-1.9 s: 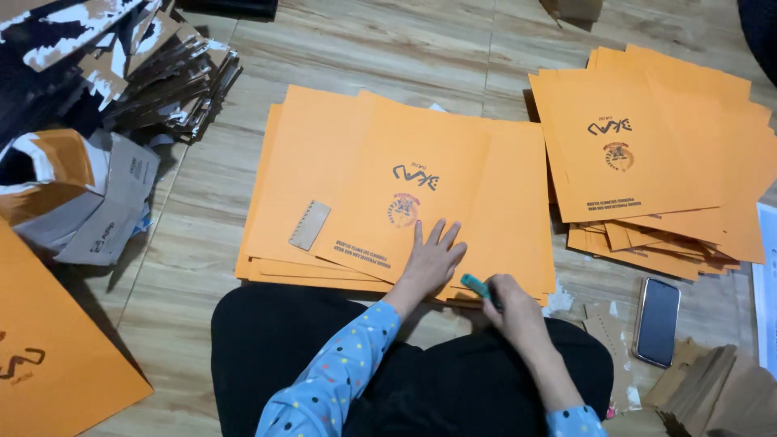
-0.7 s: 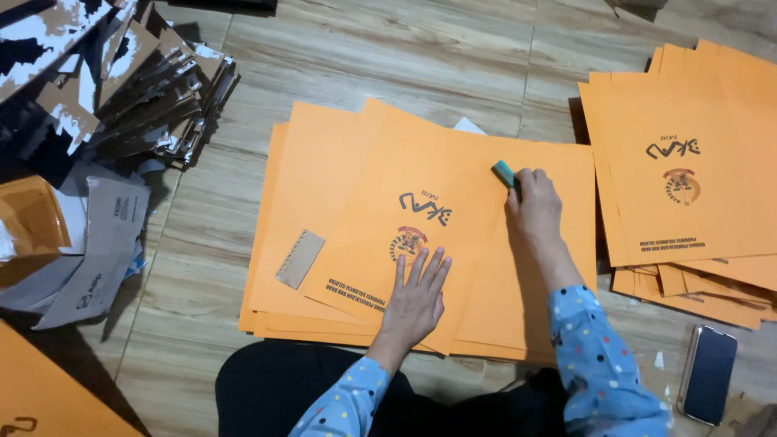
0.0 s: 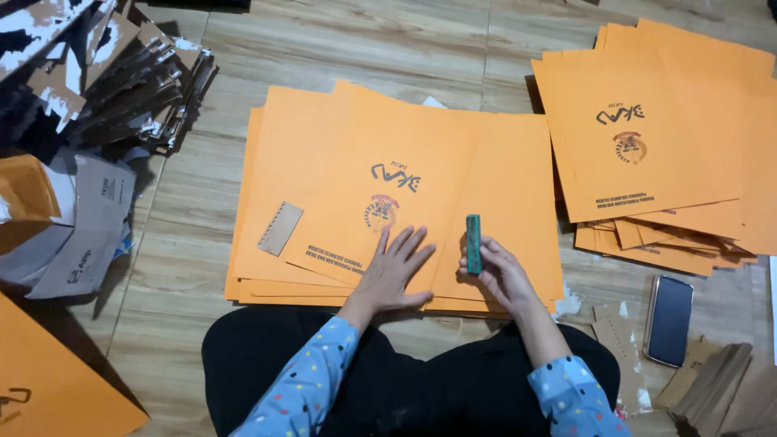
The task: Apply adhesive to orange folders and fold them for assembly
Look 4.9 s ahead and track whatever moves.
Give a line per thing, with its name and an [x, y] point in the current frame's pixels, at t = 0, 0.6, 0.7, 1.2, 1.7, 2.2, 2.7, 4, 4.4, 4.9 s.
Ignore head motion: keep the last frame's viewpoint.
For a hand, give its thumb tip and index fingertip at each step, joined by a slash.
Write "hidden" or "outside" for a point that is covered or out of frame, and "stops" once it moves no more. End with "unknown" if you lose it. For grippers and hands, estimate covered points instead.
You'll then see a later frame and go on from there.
teal utility knife: [474, 243] [459, 231] [447, 231] [436, 291] [423, 355] stops
orange printed folder: [391, 191] [387, 181] [386, 182] [386, 187] [381, 203] [383, 199] [470, 160] [692, 159] stops
small perforated cardboard strip: [280, 228] [280, 228] [280, 228] [280, 228] [280, 228] [280, 228] [299, 228] [301, 244] stops
orange printed folder: [516, 194] [516, 194] [516, 194] [516, 194] [516, 194] [516, 194] [516, 194] [516, 194] [516, 194] [399, 191]
left hand: [433, 295]/[436, 245] [426, 279]/[424, 241] [418, 269]/[423, 240] [410, 263]/[432, 236] [416, 272]/[419, 243] [385, 256]/[386, 231] [309, 245]/[312, 227] [437, 294]/[435, 272] [442, 291]/[433, 269] [464, 280]/[461, 270]
right hand: [481, 250]/[470, 240] [458, 241]/[460, 224] [450, 239]/[451, 227] [445, 294]/[444, 288] [447, 286]/[447, 276] [422, 268]/[423, 256] [532, 249]/[538, 234] [537, 252]/[547, 253] [534, 245]/[543, 246] [537, 245]/[543, 248]

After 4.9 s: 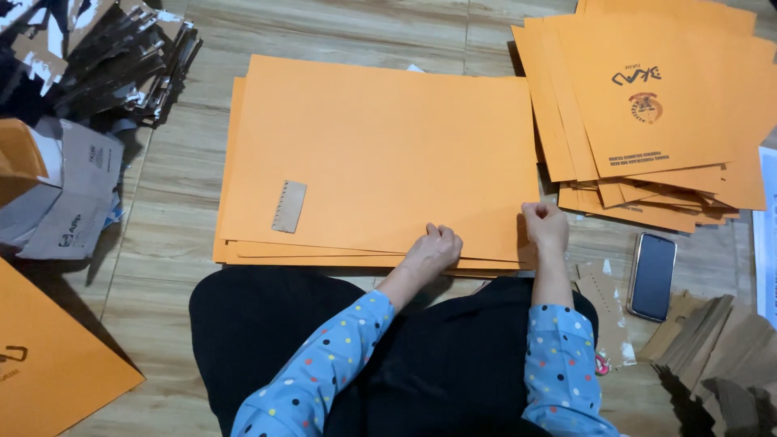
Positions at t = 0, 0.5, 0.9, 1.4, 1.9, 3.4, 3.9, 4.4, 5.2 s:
small perforated cardboard strip: [289, 206] [289, 206] [289, 206] [289, 206] [297, 201] [182, 213] stops
orange printed folder: [386, 158] [387, 158] [388, 155] [388, 160] [385, 161] [401, 112] [402, 110] [418, 89] [464, 122]
left hand: [451, 244]/[449, 234] [448, 245]/[446, 243] [441, 240]/[445, 240] [446, 251]/[444, 235] [307, 222]/[304, 184] [237, 128]/[226, 118] [228, 132]/[216, 124] [255, 155]/[238, 139] [329, 187]/[325, 172]
right hand: [523, 208]/[528, 212] [548, 206]/[550, 211] [558, 203]/[560, 208] [525, 208]/[533, 201] [509, 201]/[518, 188] [551, 187]/[567, 168] [550, 187]/[569, 171] [564, 193]/[574, 176] [637, 139]/[644, 140]

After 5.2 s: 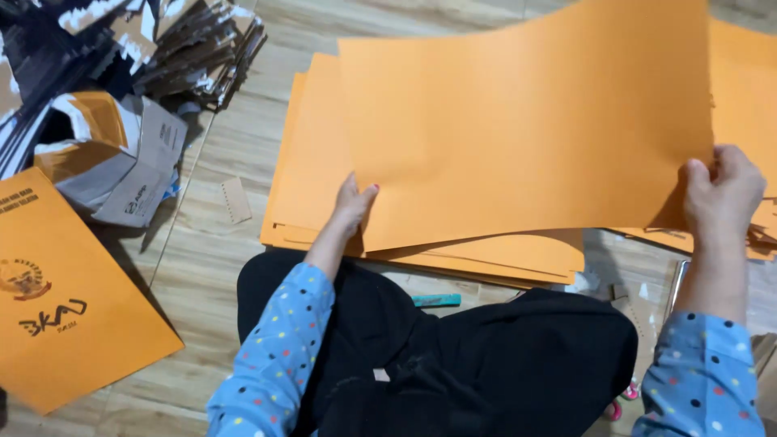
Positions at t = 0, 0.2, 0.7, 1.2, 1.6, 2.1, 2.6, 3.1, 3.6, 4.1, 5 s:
small perforated cardboard strip: [236, 199] [236, 199] [236, 199] [236, 199] [236, 199] [231, 198] [325, 191] [379, 221] stops
orange printed folder: [522, 134] [497, 156] [450, 139] [451, 138] [450, 143] [448, 146] [454, 144] stops
left hand: [376, 185]/[373, 170] [382, 193]/[379, 184] [403, 173]/[393, 178] [406, 179]/[397, 172] [332, 162]/[318, 143] [240, 220]/[228, 177] [335, 211]/[325, 172] [378, 250]/[383, 209] stops
right hand: [696, 166]/[703, 168] [604, 165]/[609, 152] [401, 204]/[405, 187] [470, 192]/[518, 146] [463, 201]/[507, 153] [467, 208]/[504, 158] stops

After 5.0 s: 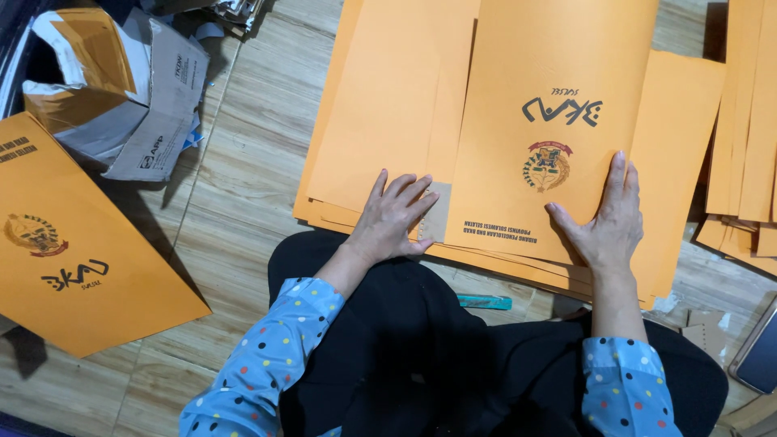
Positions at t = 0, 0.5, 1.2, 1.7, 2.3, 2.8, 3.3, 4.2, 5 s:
left hand: [428, 242]/[434, 196] [429, 243]/[435, 196] [429, 244]/[434, 196] [430, 243]/[434, 196] [429, 243]/[435, 196] [428, 245]/[439, 199] [433, 242]/[439, 206] [428, 237]/[443, 217] [423, 238]/[442, 218]

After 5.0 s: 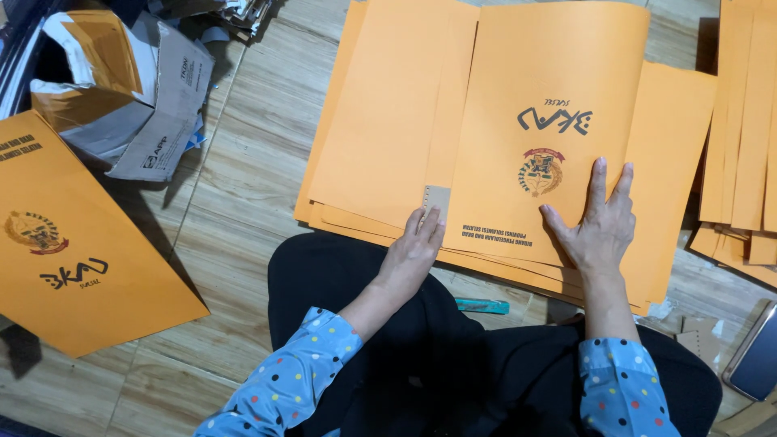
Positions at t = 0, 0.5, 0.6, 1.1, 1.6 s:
left hand: [421, 241]/[441, 221] [420, 241]/[440, 221] [419, 243]/[439, 221] [421, 242]/[438, 222] [438, 246]/[439, 225]

